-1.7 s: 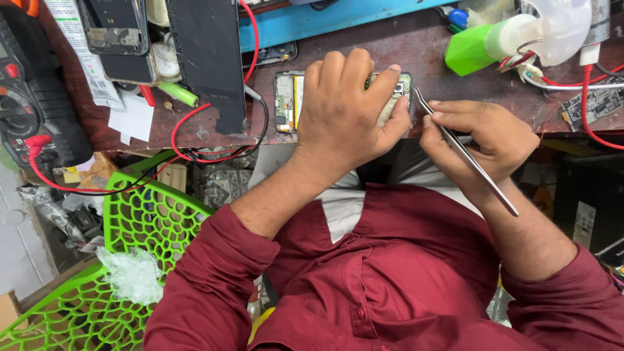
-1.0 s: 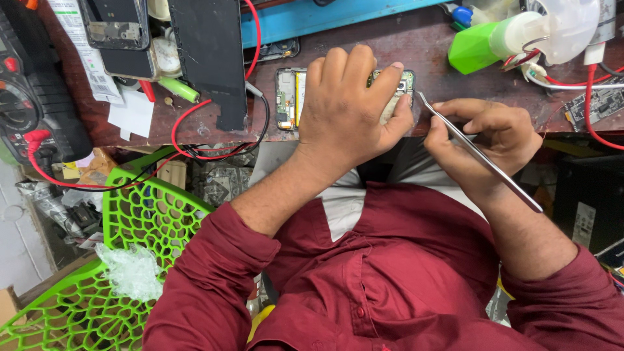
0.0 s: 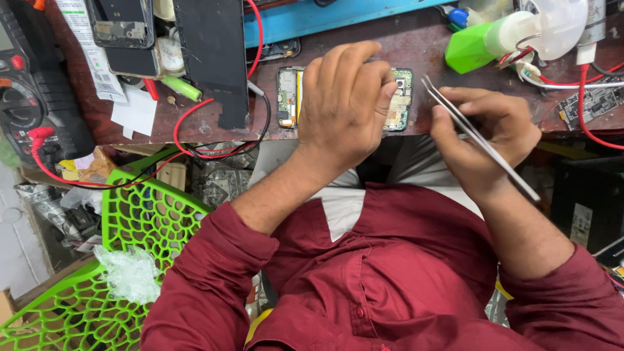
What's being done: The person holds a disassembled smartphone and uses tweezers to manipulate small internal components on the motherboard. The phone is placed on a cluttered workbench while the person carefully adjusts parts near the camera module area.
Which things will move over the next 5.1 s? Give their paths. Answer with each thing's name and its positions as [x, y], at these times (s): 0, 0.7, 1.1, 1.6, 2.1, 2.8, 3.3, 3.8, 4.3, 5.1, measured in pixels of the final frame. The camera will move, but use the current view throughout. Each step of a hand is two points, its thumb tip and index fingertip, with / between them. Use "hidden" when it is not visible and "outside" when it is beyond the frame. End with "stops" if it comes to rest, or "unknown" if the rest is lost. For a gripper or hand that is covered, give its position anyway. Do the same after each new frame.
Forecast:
curved metal tweezers: [480, 139] [465, 150] [465, 150] [463, 150] [460, 151] [463, 149] [457, 151] [452, 147] [485, 154] [509, 148]
black phone back panel: [212, 44] [212, 44] [212, 44] [212, 44] [212, 44] [212, 44] [212, 44] [212, 44] [212, 44] [204, 58]
left hand: [394, 86]/[385, 75] [395, 82]/[381, 77] [393, 88]/[378, 84] [397, 90]/[382, 87] [393, 86]/[380, 84] [397, 87]/[383, 83] [397, 88]/[384, 84] [396, 87]/[382, 83] [399, 82]/[377, 81] [317, 60]/[293, 76]
right hand: [438, 110]/[473, 104] [426, 111]/[445, 124] [428, 113]/[444, 127] [423, 115]/[445, 129] [424, 117]/[445, 130] [426, 108]/[449, 127] [423, 114]/[445, 129] [423, 109]/[440, 126] [444, 116]/[472, 124] [464, 121]/[499, 115]

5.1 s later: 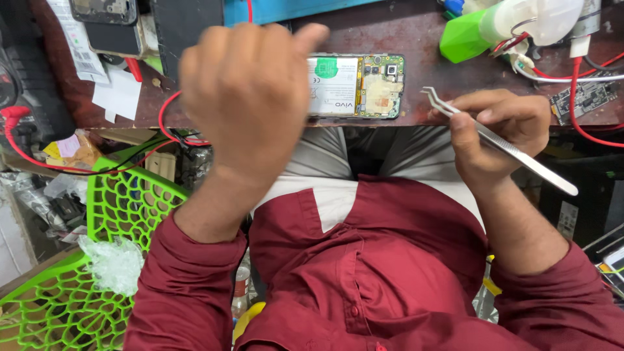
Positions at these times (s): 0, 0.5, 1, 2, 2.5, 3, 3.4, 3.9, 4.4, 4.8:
curved metal tweezers: [500, 143] [484, 157] [460, 163] [472, 144] [485, 137] [493, 142] [479, 142] [464, 152] [464, 144] [453, 146]
black phone back panel: [191, 39] [197, 64] stops
left hand: [309, 47]/[284, 62] [394, 126]/[405, 117] [389, 119]/[388, 110] [404, 127]/[392, 92] [404, 126]/[390, 92] [404, 125]/[394, 91] [405, 124]/[394, 91] [404, 124]/[397, 87] [404, 122]/[396, 87] [401, 120]/[396, 86]
right hand: [457, 115]/[491, 110] [422, 150]/[444, 139] [406, 144]/[419, 140] [431, 111]/[439, 99] [434, 110]/[450, 95] [441, 117]/[457, 98] [423, 123]/[441, 101] [414, 123]/[432, 112] [418, 115]/[431, 105] [413, 114]/[427, 108]

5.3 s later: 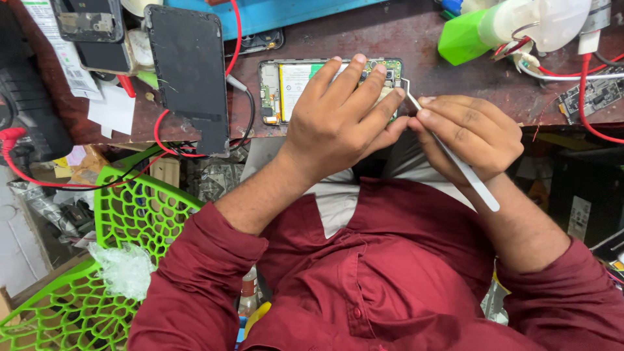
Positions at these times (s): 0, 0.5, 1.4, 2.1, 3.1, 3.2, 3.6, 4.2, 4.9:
curved metal tweezers: [451, 151] [441, 159] [437, 155] [441, 159] [442, 154] [442, 153] [440, 152] [442, 151] [445, 150]
left hand: [401, 120]/[395, 89] [393, 124]/[389, 101] [393, 125]/[387, 105] [394, 122]/[387, 105] [393, 121]/[388, 103] [394, 122]/[388, 104] [394, 120]/[388, 101] stops
right hand: [414, 115]/[426, 112] [408, 123]/[424, 128] [407, 117]/[423, 122] [404, 123]/[420, 128] [408, 117]/[423, 121] [407, 116]/[422, 119] [406, 115]/[421, 117] stops

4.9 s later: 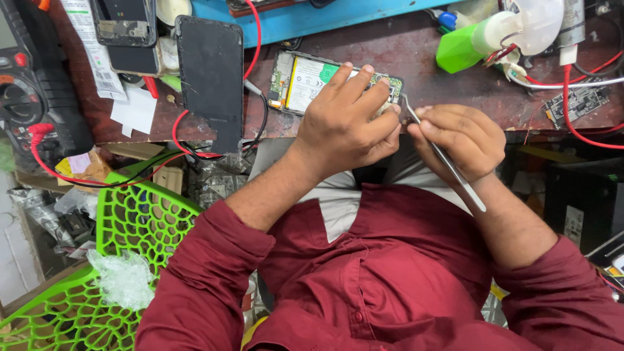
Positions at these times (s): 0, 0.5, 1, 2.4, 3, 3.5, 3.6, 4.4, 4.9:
curved metal tweezers: [443, 156] [453, 144] [447, 143] [474, 142] [466, 154] [496, 137] [504, 133] [449, 162] [447, 151]
left hand: [395, 123]/[392, 106] [396, 113]/[387, 103] [405, 86]/[397, 80] [398, 134]/[383, 55] [398, 133]/[367, 86] [399, 135]/[369, 87] [400, 135]/[369, 86] [398, 133]/[370, 87] [396, 130]/[369, 86]
right hand: [409, 121]/[424, 123] [421, 110]/[435, 111] [419, 109]/[433, 108] [429, 121]/[448, 113] [419, 133]/[437, 125] [434, 114]/[454, 118] [443, 109]/[464, 117] [414, 128]/[434, 136] [417, 115]/[434, 123]

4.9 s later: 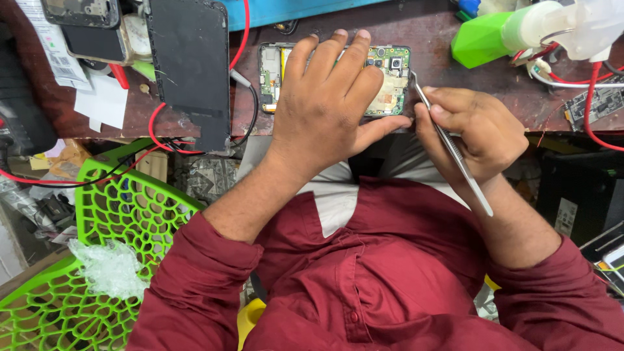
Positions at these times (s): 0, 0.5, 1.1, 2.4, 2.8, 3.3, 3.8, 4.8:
curved metal tweezers: [451, 147] [480, 135] [465, 162] [438, 165] [479, 160] [477, 155] [465, 160] [462, 160]
left hand: [398, 122]/[370, 75] [403, 123]/[374, 71] [401, 124]/[374, 66] [400, 123]/[369, 88] stops
right hand: [421, 107]/[440, 118] [438, 116]/[448, 104] [425, 130]/[446, 130] [416, 127]/[439, 141] [435, 124]/[456, 129] [434, 123]/[455, 130] [426, 125]/[450, 133] [426, 124]/[453, 136]

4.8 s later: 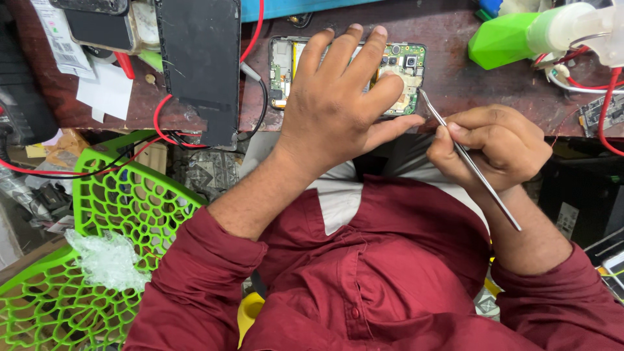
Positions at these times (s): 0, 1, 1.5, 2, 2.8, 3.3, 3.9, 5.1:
curved metal tweezers: [469, 162] [467, 163] [475, 171] [502, 153] [484, 148] [490, 156] [503, 153] [488, 156]
left hand: [410, 122]/[383, 84] [409, 120]/[380, 84] [408, 120]/[374, 87] [408, 122]/[376, 78] [405, 125]/[404, 89] [401, 123]/[395, 93] [401, 125]/[398, 97] [402, 122]/[401, 95]
right hand: [434, 124]/[462, 137] [434, 123]/[462, 138] [438, 128]/[464, 141] [467, 120]/[480, 112] [445, 116]/[459, 102] [441, 118]/[459, 118] [448, 117]/[459, 125] [443, 119]/[460, 127]

